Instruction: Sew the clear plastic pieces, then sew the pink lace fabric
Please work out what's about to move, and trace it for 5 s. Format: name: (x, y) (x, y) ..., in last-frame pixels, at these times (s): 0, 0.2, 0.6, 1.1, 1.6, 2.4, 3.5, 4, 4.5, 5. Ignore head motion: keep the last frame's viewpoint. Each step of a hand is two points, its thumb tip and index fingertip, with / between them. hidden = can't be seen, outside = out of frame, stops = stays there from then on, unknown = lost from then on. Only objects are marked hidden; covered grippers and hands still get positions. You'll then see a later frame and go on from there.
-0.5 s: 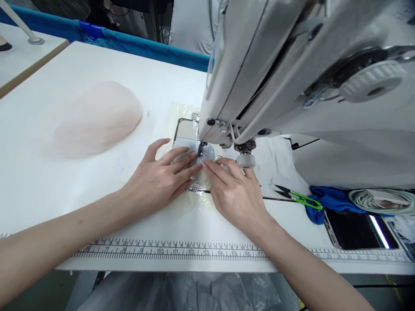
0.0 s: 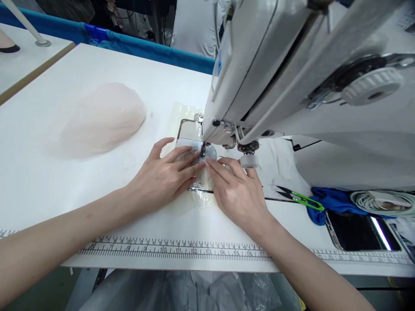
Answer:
left hand: (195, 173)/(209, 165) (196, 172)/(208, 162) (187, 186)/(189, 186) (188, 155)/(199, 162) (202, 164)/(193, 174) (190, 179)/(206, 173) (184, 173)/(204, 168) (185, 170)/(205, 163) (188, 167)/(205, 160) (196, 181)/(188, 163)
right hand: (219, 176)/(206, 165) (219, 175)/(207, 162) (216, 181)/(206, 174) (214, 166)/(210, 166) (213, 162)/(209, 163) (214, 175)/(206, 177) (208, 174)/(206, 167) (208, 171)/(206, 161) (208, 169)/(207, 155) (227, 170)/(211, 167)

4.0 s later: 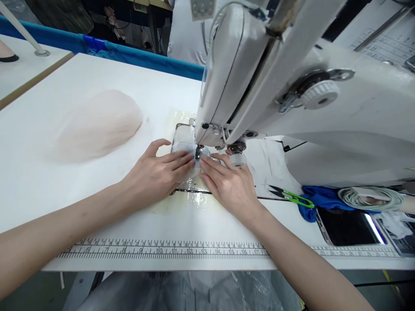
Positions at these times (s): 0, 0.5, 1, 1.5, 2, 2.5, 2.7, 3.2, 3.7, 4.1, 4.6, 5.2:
left hand: (181, 171)/(199, 165) (184, 169)/(199, 162) (191, 181)/(183, 164) (174, 160)/(195, 161) (180, 171)/(201, 165) (184, 173)/(203, 165) (184, 172)/(204, 165) (182, 171)/(201, 163) (183, 175)/(198, 168) (184, 176)/(197, 166) (187, 171)/(198, 162) (187, 165)/(199, 157)
right hand: (203, 172)/(201, 162) (203, 170)/(202, 157) (221, 170)/(205, 168) (207, 180)/(197, 174) (204, 174)/(204, 160) (206, 169)/(205, 162) (207, 170)/(206, 162) (206, 176)/(201, 162) (202, 184)/(199, 177) (201, 185)/(199, 176) (201, 183)/(199, 172) (201, 177)/(199, 164)

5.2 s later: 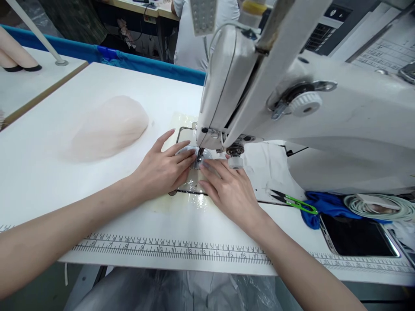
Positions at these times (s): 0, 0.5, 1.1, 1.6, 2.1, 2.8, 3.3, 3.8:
sheer translucent fabric piece: (198, 162) (197, 160) (185, 202) (162, 233) (103, 247) (107, 118) (115, 126) (112, 119)
left hand: (189, 167)/(200, 160) (186, 162)/(197, 154) (184, 173)/(178, 183) (131, 187)/(140, 203) (107, 218)/(108, 214) (91, 87)/(102, 95) (94, 106)/(103, 102) unknown
right hand: (202, 178)/(201, 166) (208, 172)/(206, 162) (202, 211)/(195, 188) (186, 211)/(173, 211) (131, 244)/(117, 225) (130, 120)/(127, 95) (145, 128)/(141, 107) (255, 195)/(240, 190)

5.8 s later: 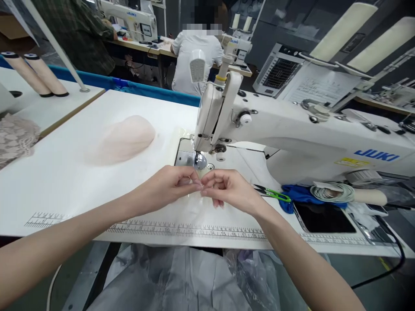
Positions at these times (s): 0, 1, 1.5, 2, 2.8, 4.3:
sheer translucent fabric piece: (199, 195) (196, 186) (198, 188) (196, 183) stops
left hand: (203, 185)/(195, 192) (193, 174)/(192, 179) (196, 171)/(193, 182) (192, 172)/(192, 176) stops
right hand: (201, 194)/(201, 188) (199, 176)/(200, 175) (200, 168)/(201, 175) (203, 168)/(201, 171) (200, 174)/(199, 172) (216, 182)/(219, 190)

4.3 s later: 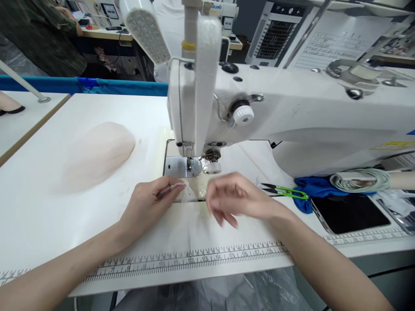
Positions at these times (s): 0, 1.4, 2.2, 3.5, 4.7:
sheer translucent fabric piece: (184, 199) (186, 208) (188, 210) (186, 206) (182, 212)
left hand: (180, 186)/(181, 189) (179, 195)/(183, 201) (182, 201)/(181, 204) (182, 193)/(178, 194) (182, 196)/(191, 188)
right hand: (210, 204)/(216, 214) (194, 199)/(190, 200) (196, 227)/(200, 225) (196, 201)/(192, 193) (198, 205)/(189, 213)

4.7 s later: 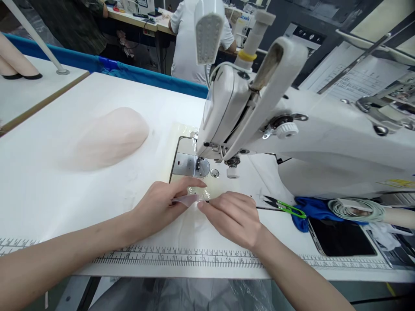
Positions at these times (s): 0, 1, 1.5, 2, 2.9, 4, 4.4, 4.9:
sheer translucent fabric piece: (192, 209) (197, 196) (198, 188) (201, 184) (201, 183) (199, 179) (199, 190) (198, 194)
left hand: (194, 193)/(203, 187) (190, 193)/(198, 187) (192, 187)/(201, 178) (195, 184)/(202, 176) (194, 187)/(201, 177) (192, 182)/(195, 179) (196, 193)/(184, 201) (188, 207)/(200, 196)
right hand: (208, 205)/(198, 211) (203, 177)/(201, 179) (208, 183)/(202, 174) (208, 181)/(203, 172) (216, 182)/(206, 174) (218, 181)/(206, 176) (215, 189)/(205, 190) (209, 199)/(203, 200)

